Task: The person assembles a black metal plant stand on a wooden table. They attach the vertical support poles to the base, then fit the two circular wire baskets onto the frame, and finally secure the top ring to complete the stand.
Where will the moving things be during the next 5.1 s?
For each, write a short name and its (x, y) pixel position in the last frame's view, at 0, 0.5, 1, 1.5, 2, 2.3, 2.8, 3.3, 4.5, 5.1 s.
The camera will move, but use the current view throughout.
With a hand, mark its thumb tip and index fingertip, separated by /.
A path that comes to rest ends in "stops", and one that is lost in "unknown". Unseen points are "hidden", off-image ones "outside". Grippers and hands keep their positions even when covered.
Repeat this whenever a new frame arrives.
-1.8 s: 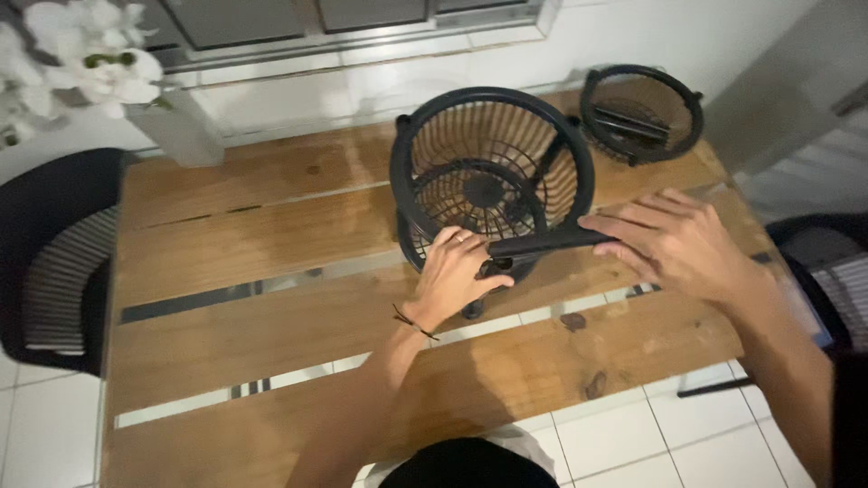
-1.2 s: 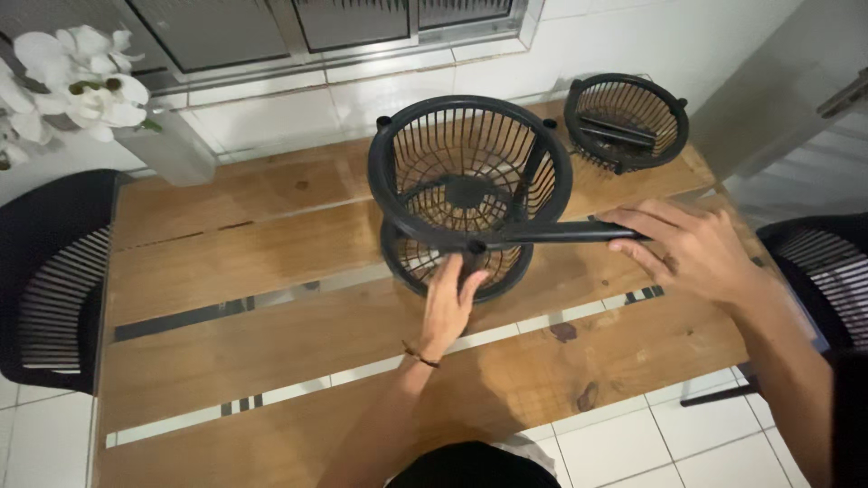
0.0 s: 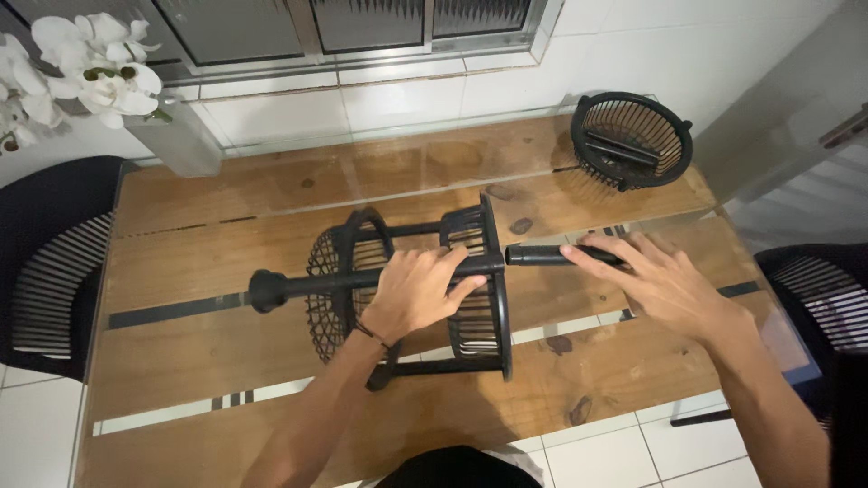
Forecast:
black tiered basket stand: (407, 296) (402, 292) (399, 298) (393, 300) (379, 304) (375, 296) (455, 238) (474, 218) (464, 207) (459, 209)
black support pole: (570, 255) (563, 257) (566, 259) (574, 267) (565, 276) (561, 279) (576, 188) (468, 134) (377, 184) (364, 197)
left hand: (481, 281)/(462, 256) (476, 273)/(456, 244) (473, 278)/(446, 249) (476, 279)/(442, 258) (476, 282)/(437, 266) (473, 277)/(438, 259) (481, 225)/(456, 213) (426, 213)/(413, 206) (399, 248)/(385, 228) (389, 271)/(383, 247)
right hand: (624, 297)/(568, 246) (596, 278)/(562, 242) (581, 270)/(582, 240) (580, 275)/(589, 249) (562, 289)/(589, 280) (555, 292)/(570, 280) (572, 204)/(587, 168) (512, 280)/(511, 248) (464, 284)/(463, 261) (467, 288)/(466, 258)

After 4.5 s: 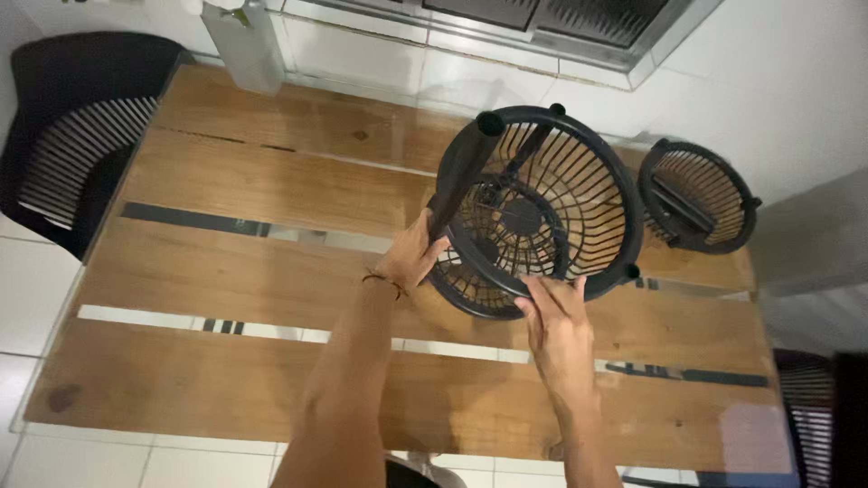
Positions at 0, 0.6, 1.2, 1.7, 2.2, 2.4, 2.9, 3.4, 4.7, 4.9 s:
black tiered basket stand: (522, 217) (516, 217) (495, 205) (495, 205) (495, 205) (495, 205) (495, 205) (495, 205) (507, 194) (501, 205)
black support pole: (465, 169) (448, 179) (502, 186) (502, 186) (502, 186) (502, 186) (502, 186) (502, 186) (476, 53) (483, 39)
black support pole: (678, 207) (678, 207) (678, 207) (678, 207) (664, 203) (650, 214) (698, 196) (679, 224) (592, 241) (596, 241)
left hand: (446, 238)/(436, 214) (430, 258)/(429, 232) (683, 242)/(702, 205) (644, 223)/(669, 191) (631, 230)/(646, 204) (629, 231)/(640, 204) (660, 228)/(687, 189) (631, 305)/(612, 274) (532, 278)/(523, 256) (503, 270)/(503, 260)
right hand: (519, 297)/(525, 275) (521, 303)/(531, 272) (709, 265)/(715, 250) (679, 225)/(682, 211) (666, 222)/(668, 203) (664, 225)/(665, 212) (692, 215)/(705, 201) (686, 249)/(684, 230) (610, 267)/(607, 234) (621, 269)/(618, 233)

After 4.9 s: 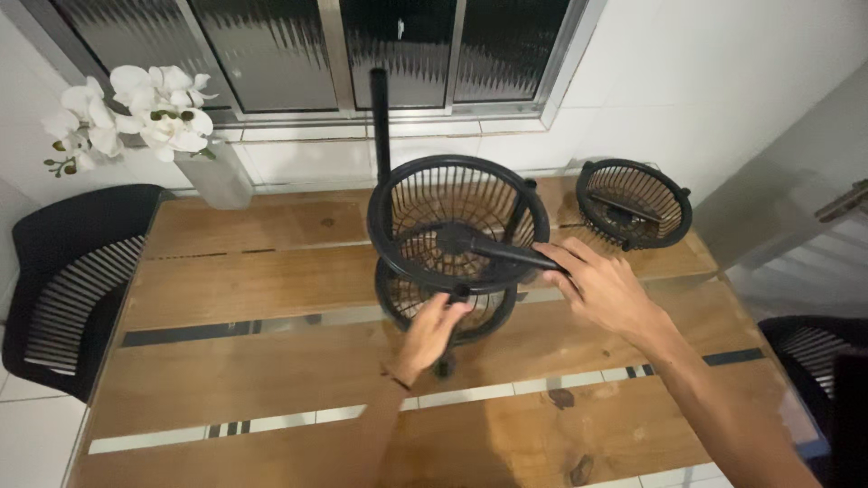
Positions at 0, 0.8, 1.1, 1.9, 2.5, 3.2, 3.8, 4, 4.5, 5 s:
black tiered basket stand: (454, 247) (433, 306) (421, 314) (411, 321) (408, 313) (411, 304) (438, 288) (442, 280) (447, 248) (427, 248)
black support pole: (381, 122) (549, 207) (556, 228) (547, 251) (547, 251) (545, 232) (522, 164) (515, 144) (490, 115) (459, 104)
black support pole: (522, 256) (551, 262) (559, 274) (574, 293) (570, 297) (564, 292) (496, 178) (464, 165) (369, 196) (323, 204)
left hand: (460, 302)/(463, 294) (490, 294)/(469, 268) (491, 305)/(475, 278) (506, 331)/(479, 294) (502, 330)/(472, 299) (512, 326)/(480, 293) (450, 243)/(431, 239) (406, 228)/(402, 232) (403, 294)/(396, 279) (447, 333)/(460, 304)
right hand: (549, 275)/(540, 246) (574, 281)/(568, 252) (573, 290)/(565, 263) (561, 305)/(560, 276) (547, 313)/(562, 293) (548, 301)/(566, 287) (505, 323)/(503, 303) (496, 317)/(495, 297) (444, 312)/(443, 290) (459, 328)/(465, 302)

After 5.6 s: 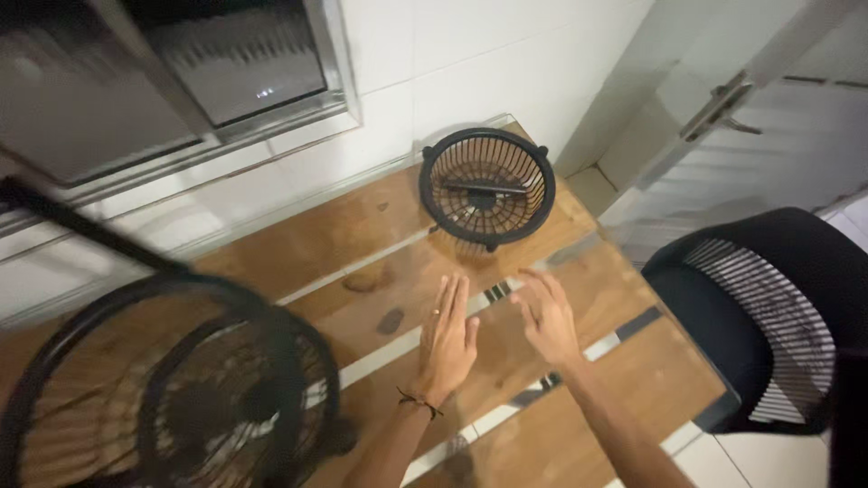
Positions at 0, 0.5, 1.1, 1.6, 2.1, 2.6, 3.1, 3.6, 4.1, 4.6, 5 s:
black tiered basket stand: (183, 393) (183, 393) (183, 393) (183, 393) (223, 373) (270, 339) (295, 402) outside (179, 485) outside outside
black support pole: (95, 228) (95, 228) (95, 228) (95, 228) (106, 225) (318, 260) (416, 366) outside outside outside outside
black support pole: hidden hidden hidden outside outside outside (93, 302) (219, 460) (247, 442) (264, 450) (277, 437)
black support pole: (484, 187) (483, 178) (473, 185) (415, 316) (239, 409) (187, 463) outside outside (313, 477) (326, 484) outside
left hand: (474, 319)/(461, 277) (480, 258)/(469, 225) (464, 257)/(445, 225) (420, 435)/(417, 420) (329, 464)/(302, 423) (263, 462)/(250, 429) (211, 479)/(194, 432) outside/(200, 460) outside/(215, 463) outside/(231, 467) outside/(230, 460)
right hand: (519, 303)/(515, 282) (502, 204)/(500, 178) (493, 203)/(494, 185) (422, 340)/(426, 318) (276, 434)/(280, 398) outside/(245, 447) outside/(266, 437) (332, 475)/(326, 429) (369, 456)/(351, 419) (370, 463)/(367, 429) (355, 472)/(370, 438)

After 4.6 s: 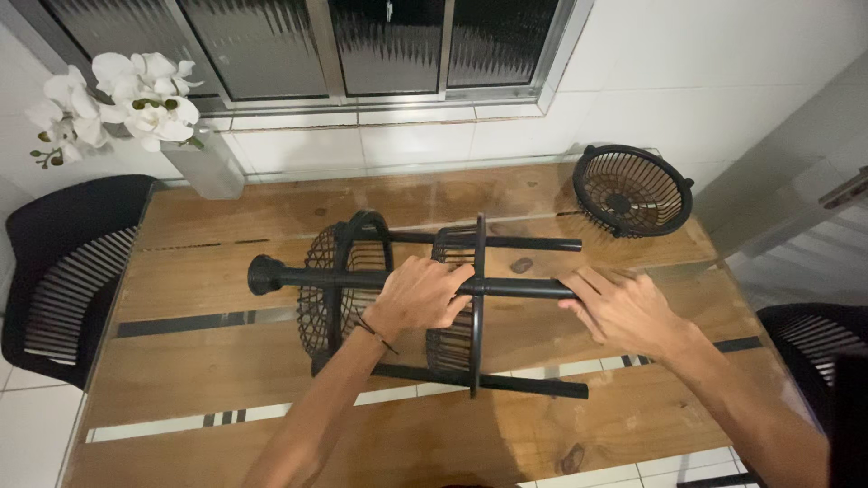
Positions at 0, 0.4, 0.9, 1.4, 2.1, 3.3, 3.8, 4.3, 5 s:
black tiered basket stand: (391, 301) (389, 300) (374, 327) (363, 326) (442, 266) (438, 257) stops
black support pole: (534, 386) (537, 387) (523, 433) (503, 423) (609, 246) (555, 250) stops
black support pole: (533, 243) (534, 243) (518, 280) (510, 279) (513, 104) (448, 105) stops
black support pole: (549, 289) (551, 286) (537, 295) (526, 297) (450, 177) (335, 251) stops
round black basket: (632, 190) (632, 190) (632, 190) (632, 190) (632, 190) (632, 190) (632, 190) (647, 189) (648, 227)
left hand: (467, 300)/(461, 278) (466, 296)/(459, 275) (461, 309)/(450, 289) (458, 305)/(443, 289) (411, 246)/(399, 225) (405, 330)/(390, 321) (605, 322)/(597, 293) (602, 298)/(586, 271) (603, 298)/(591, 269)
right hand: (563, 302)/(565, 280) (553, 302)/(571, 282) (540, 313)/(561, 290) (527, 301)/(532, 296) (613, 267)/(656, 254) (557, 309)/(583, 277) (647, 294)/(660, 273) (641, 251)/(650, 224) (625, 272)/(625, 257)

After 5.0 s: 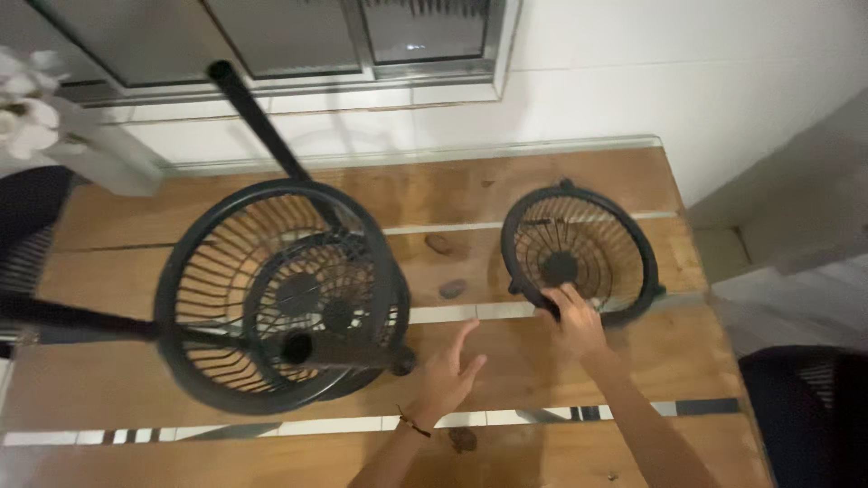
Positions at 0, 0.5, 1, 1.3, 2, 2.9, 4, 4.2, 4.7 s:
black tiered basket stand: (292, 298) (292, 298) (282, 306) (275, 309) (173, 336) (160, 362) (163, 349) (145, 353) (142, 346)
black support pole: (332, 352) (332, 352) (300, 374) (287, 386) (216, 419) (257, 487) (266, 468) (267, 456) (266, 456)
black support pole: (258, 122) (258, 122) (251, 135) (246, 135) (237, 152) (312, 288) (309, 279) stops
black support pole: (75, 317) (75, 317) (70, 310) (75, 314) (51, 265) (289, 356) (298, 347) (264, 352) (258, 337)
round black basket: (579, 256) (482, 311) (410, 381) (380, 409) (403, 432) (391, 378) (335, 378) (320, 374) (307, 387)
left hand: (487, 353)/(478, 316) (236, 392)/(227, 419) (143, 330)/(140, 317) (139, 341)/(139, 328) (62, 318)/(78, 293) (268, 368)/(249, 344) (285, 355)/(270, 334) (336, 369)/(336, 322) (347, 343)/(356, 317)
right hand: (540, 310)/(545, 292) (501, 357)/(504, 342) (443, 419)/(458, 406) (417, 447)/(433, 437) (454, 472)/(469, 455) (425, 402)/(442, 371) (379, 390)/(390, 358) (363, 386)/(374, 355) (369, 446)/(408, 374)

